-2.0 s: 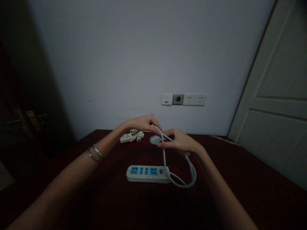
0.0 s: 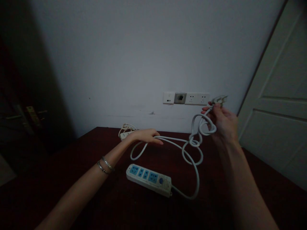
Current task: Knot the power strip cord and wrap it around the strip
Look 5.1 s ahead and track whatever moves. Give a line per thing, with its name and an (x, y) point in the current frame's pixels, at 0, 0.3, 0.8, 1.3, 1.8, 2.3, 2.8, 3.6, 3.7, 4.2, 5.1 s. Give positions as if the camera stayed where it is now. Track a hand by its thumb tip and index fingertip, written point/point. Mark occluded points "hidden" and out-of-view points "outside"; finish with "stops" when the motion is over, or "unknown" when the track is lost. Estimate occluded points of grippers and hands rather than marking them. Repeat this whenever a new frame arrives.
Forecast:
white power strip with blue sockets and cord: (149, 178) (150, 179) (150, 179) (149, 179) (149, 181) (149, 180) (149, 180) (148, 185) (149, 185) (147, 187) (144, 189)
left hand: (163, 143)/(157, 145) (164, 143)/(166, 145) (156, 130)/(162, 126) (158, 123)/(165, 114) (170, 135)/(173, 119) (166, 131)/(161, 124) (168, 135)/(163, 139) (154, 112)/(155, 116) (155, 110)/(156, 114) (147, 80)/(148, 85) (152, 66)/(151, 70)
right hand: (213, 102)/(208, 104) (187, 110)/(186, 110) (218, 103)/(210, 102) (171, 137)/(177, 148) (173, 127)/(169, 131) (170, 122)/(167, 124) (167, 127)/(166, 128) (158, 159)/(164, 161) (154, 164)/(162, 164) (147, 167)/(160, 161) (157, 153)/(165, 157)

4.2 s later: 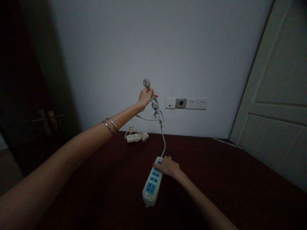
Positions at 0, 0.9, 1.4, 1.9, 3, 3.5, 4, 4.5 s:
white power strip with blue sockets and cord: (154, 180) (153, 178) (151, 181) (153, 181) (160, 184) (157, 181) stops
left hand: (153, 89)/(154, 93) (158, 79)/(157, 82) (177, 104)/(176, 105) (165, 126)/(169, 126) (169, 168)/(169, 169) (159, 164)/(159, 166) (153, 165)/(153, 169) (175, 160)/(175, 147)
right hand: (153, 164)/(164, 160) (162, 151)/(169, 156) (173, 106)/(167, 109) (178, 97)/(176, 97) unknown

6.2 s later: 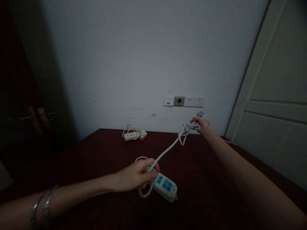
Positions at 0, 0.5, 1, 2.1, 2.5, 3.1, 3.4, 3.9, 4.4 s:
white power strip with blue sockets and cord: (157, 181) (152, 179) stops
left hand: (160, 174)/(157, 174) (142, 151)/(140, 151) (150, 152)/(146, 163) (147, 112)/(147, 115) (153, 114)/(146, 115) (159, 125)/(158, 130) (163, 137)/(158, 144) (167, 149)/(163, 152) (167, 152)/(166, 150)

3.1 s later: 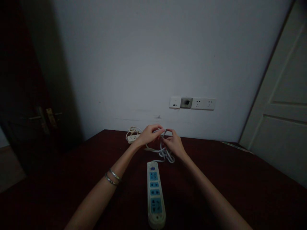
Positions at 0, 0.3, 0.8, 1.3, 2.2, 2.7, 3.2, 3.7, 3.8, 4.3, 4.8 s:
white power strip with blue sockets and cord: (155, 190) (156, 189) (155, 189) (156, 189) (156, 187) (156, 187) (157, 187) (157, 189) (157, 189) (154, 192) (146, 185)
left hand: (164, 130)/(163, 134) (168, 143)/(163, 150) (173, 157)/(168, 159) (173, 160)/(171, 156) (165, 144)/(169, 139) (162, 139)/(164, 146) (154, 141)/(152, 145) (151, 143)/(146, 147) (151, 142)/(148, 146) (147, 175)/(165, 170) (139, 174)/(147, 170)
right hand: (163, 139)/(164, 133) (169, 133)/(165, 136) (167, 134)/(168, 135) (171, 130)/(174, 135) (171, 129)/(173, 134) (159, 137)/(162, 143) (176, 122)/(175, 127) (179, 122)/(179, 125) (181, 121)/(181, 126) (185, 120)/(184, 124) (211, 117)/(211, 120)

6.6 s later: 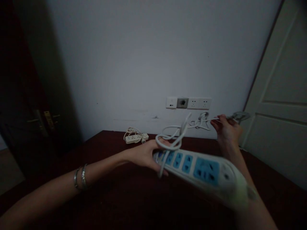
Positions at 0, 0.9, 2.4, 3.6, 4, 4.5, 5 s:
white power strip with blue sockets and cord: (194, 167) (168, 154) (163, 159) (166, 161) (166, 162) (169, 161) (166, 153)
left hand: (166, 175)/(177, 154) (158, 150)/(165, 145) (154, 142)/(155, 144) (157, 144)/(159, 144) (160, 152)/(164, 149) (155, 146)/(157, 146) (162, 151)/(160, 144)
right hand: (221, 115)/(221, 118) (168, 137)/(168, 143) (161, 154)/(160, 154) (157, 154)/(158, 155) (164, 147)/(164, 146) (164, 148)/(164, 145) (165, 145)/(167, 143)

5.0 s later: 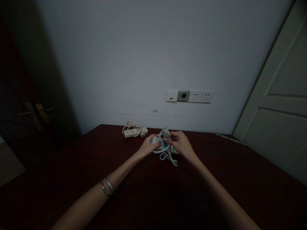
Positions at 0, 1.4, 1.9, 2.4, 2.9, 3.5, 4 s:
white power strip with blue sockets and cord: (166, 146) (185, 145) (166, 145) (158, 147) (156, 154) (155, 155) (156, 152)
left hand: (161, 145)/(160, 138) (167, 143)/(168, 128) (151, 137)/(154, 138) (145, 139)/(148, 140) (140, 149)/(143, 148) (138, 154)/(140, 150) (137, 151)/(141, 144)
right hand: (165, 139)/(167, 137) (199, 119)/(201, 119) (177, 137)/(177, 138) (166, 141)/(167, 139) (163, 146)/(164, 141) (171, 142)/(171, 145) (176, 147)/(176, 148)

